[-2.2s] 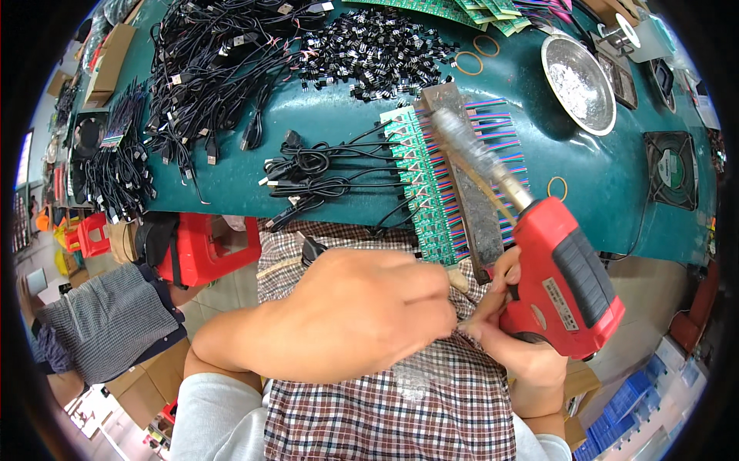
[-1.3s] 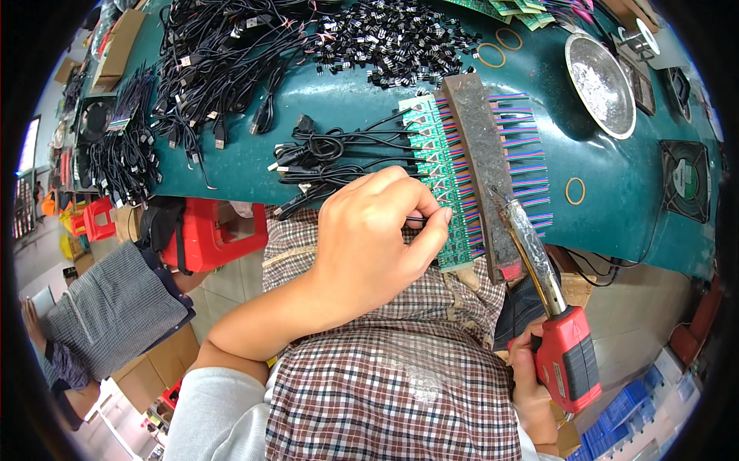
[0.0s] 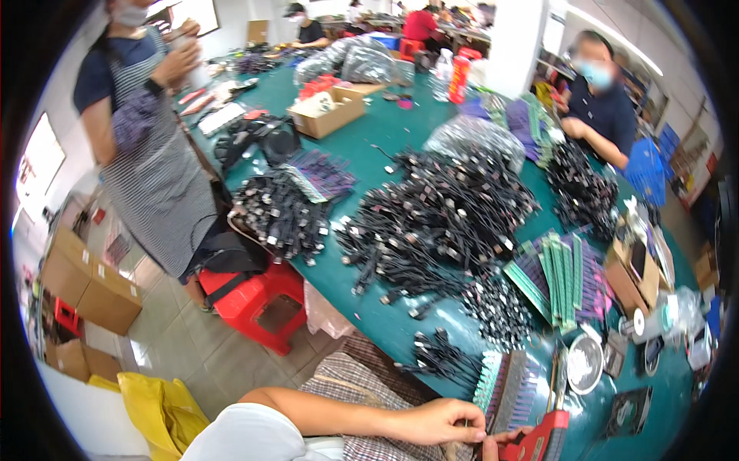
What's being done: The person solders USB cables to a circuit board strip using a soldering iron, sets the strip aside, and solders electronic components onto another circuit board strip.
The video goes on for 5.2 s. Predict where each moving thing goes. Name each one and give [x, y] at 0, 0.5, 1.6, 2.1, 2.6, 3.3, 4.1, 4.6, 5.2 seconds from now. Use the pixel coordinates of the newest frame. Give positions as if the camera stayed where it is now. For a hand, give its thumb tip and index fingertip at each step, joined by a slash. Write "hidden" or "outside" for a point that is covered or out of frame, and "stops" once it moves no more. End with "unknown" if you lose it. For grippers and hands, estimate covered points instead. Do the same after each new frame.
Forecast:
red soldering gun: [547, 432] hidden [564, 421] [560, 423] [557, 424] [540, 451] outside outside outside
left hand: [481, 438]/[474, 436] [486, 437]/[485, 436] [484, 448]/[481, 438] [488, 442]/[483, 435] [486, 442]/[481, 436] [471, 451]/[471, 443] [471, 402]/[467, 399] stops
right hand: [472, 432]/[496, 418] [498, 438]/[517, 436] [470, 442]/[499, 432] [475, 448]/[505, 435] [488, 443]/[522, 429] [481, 450]/[512, 439] outside outside outside

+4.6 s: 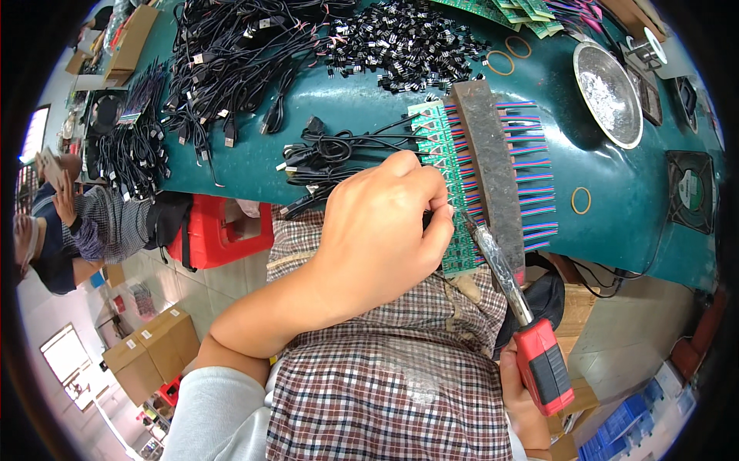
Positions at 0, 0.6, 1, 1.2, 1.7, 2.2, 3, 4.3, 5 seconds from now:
red soldering gun: [536, 343] [537, 343] [547, 348] [550, 350] [540, 349] [549, 351] [577, 343] [591, 293] [614, 283]
black USB cable: [427, 216] [431, 217] [431, 216] [429, 217] [436, 222] [426, 222] [407, 221] hidden hidden
black USB cable: hidden hidden hidden hidden hidden hidden hidden [410, 268] [470, 303]
right hand: [496, 354]/[511, 344] [499, 353]/[510, 349] [499, 361]/[512, 355] [501, 359]/[514, 354] [498, 356]/[512, 350] [500, 361]/[513, 355] [535, 346]/[538, 348] [478, 318]/[535, 281] [507, 326]/[562, 278]

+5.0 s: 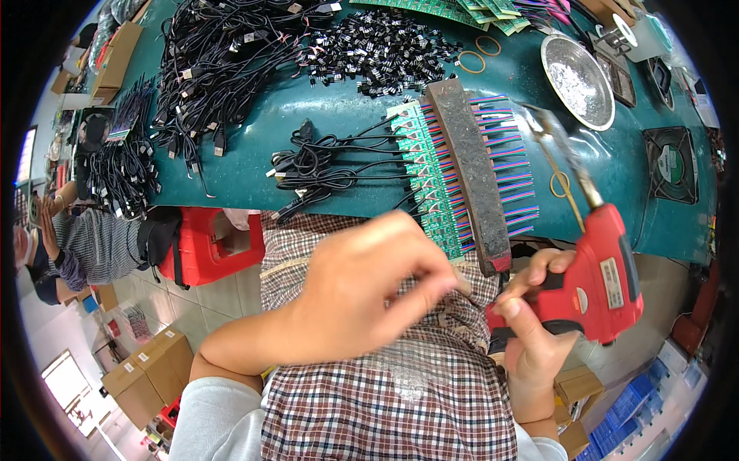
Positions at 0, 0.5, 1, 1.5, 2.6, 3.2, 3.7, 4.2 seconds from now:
red soldering gun: [598, 256] [553, 326] [530, 330] [542, 335] [536, 340] [563, 334] [567, 330] [574, 322]
black USB cable: [460, 289] [410, 228] [415, 229] [417, 230] [424, 235] [414, 231] [406, 227] [406, 227]
black USB cable: hidden hidden hidden hidden hidden hidden [286, 60] [190, 79]
left hand: [449, 289]/[445, 282] [424, 218]/[414, 220] [421, 220]/[411, 222] [420, 219]/[411, 222] [430, 226]/[418, 226] [433, 226]/[420, 220] [294, 59]/[286, 53] [156, 55]/[163, 47]
right hand: [499, 308]/[547, 258] [500, 352]/[517, 330] [497, 344]/[512, 333] [499, 345]/[513, 339] [499, 352]/[508, 345] [521, 346]/[528, 341] [534, 337]/[538, 329] [533, 332]/[531, 325]

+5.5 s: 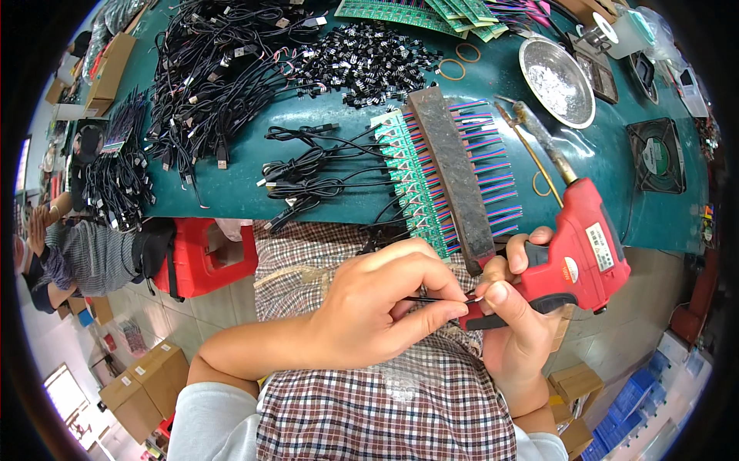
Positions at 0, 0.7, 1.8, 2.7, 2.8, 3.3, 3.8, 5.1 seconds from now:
red soldering gun: [580, 228] [568, 229] [574, 229] [571, 241] [581, 261] [529, 343] [519, 343] [526, 348]
black USB cable: [420, 300] [404, 281] [415, 281] [393, 258] [391, 242] [404, 230] [409, 233] [414, 237]
left hand: [450, 305]/[445, 294] [444, 281]/[433, 275] [446, 283]/[436, 276] [420, 253]/[412, 247] [410, 238]/[401, 236] [414, 231]/[401, 227] [414, 231]/[401, 227] [413, 236]/[409, 228]
right hand: [482, 287]/[534, 230] [460, 281]/[515, 230] [462, 281]/[524, 224] [480, 285]/[525, 239] [492, 294]/[531, 253] [488, 357]/[509, 341] [488, 356]/[500, 341] [491, 354]/[506, 344]

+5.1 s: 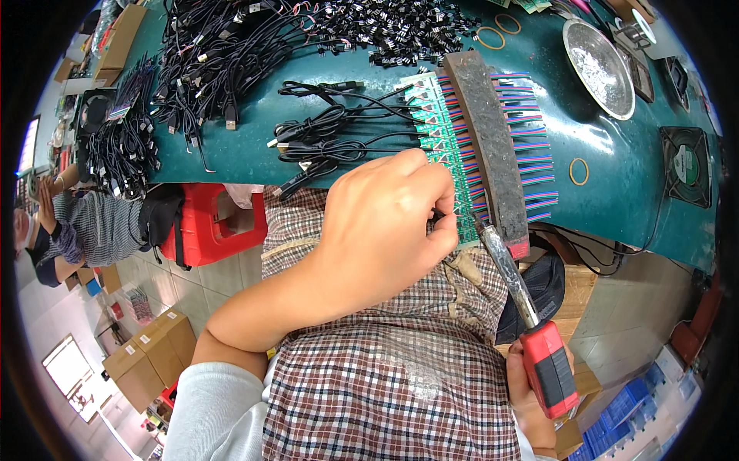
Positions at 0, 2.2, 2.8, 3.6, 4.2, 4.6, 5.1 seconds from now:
red soldering gun: [543, 346] [582, 329] [589, 326] [578, 250] [600, 255] [589, 240] [595, 239]
black USB cable: hidden [264, 34] [194, 32] [433, 254] [408, 252] [420, 263] [423, 264]
left hand: [439, 213]/[436, 204] [276, 28]/[263, 28] outside [465, 265]/[453, 258] [452, 257]/[440, 253] [458, 267]/[448, 258] [469, 264]/[462, 259]
right hand: [506, 348]/[524, 339] [516, 343]/[536, 317] [547, 327]/[547, 331] [473, 275]/[518, 234] [492, 282]/[544, 243] [476, 278]/[526, 235] [478, 274]/[535, 226]

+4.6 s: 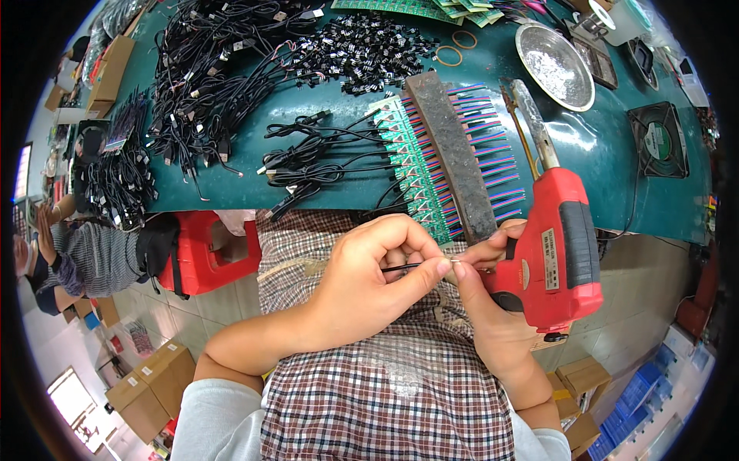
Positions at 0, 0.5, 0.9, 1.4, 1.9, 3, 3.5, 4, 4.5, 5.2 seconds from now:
red soldering gun: [557, 227] [563, 224] [568, 225] [566, 228] [588, 258] [528, 330] [539, 336] [531, 338] [527, 339] [549, 338]
black USB cable: [401, 267] [403, 268] [412, 270] [404, 261] [402, 249] [413, 236] [414, 234] [412, 234] [414, 236] hidden
left hand: [436, 268]/[427, 260] [445, 264]/[439, 260] [449, 267]/[445, 262] [443, 259]/[434, 256] [421, 248]/[410, 246] [423, 227]/[404, 229] [422, 225]/[403, 227] [422, 231]/[405, 227] [422, 234]/[404, 228] [425, 235]/[412, 229]
right hand: [454, 276]/[494, 230] [456, 273]/[502, 221] [461, 269]/[509, 223] [465, 273]/[508, 227] [497, 281]/[530, 251] [494, 347]/[508, 336] [497, 359]/[509, 346] [497, 353]/[509, 342] [498, 352]/[508, 345] [506, 357]/[514, 348]

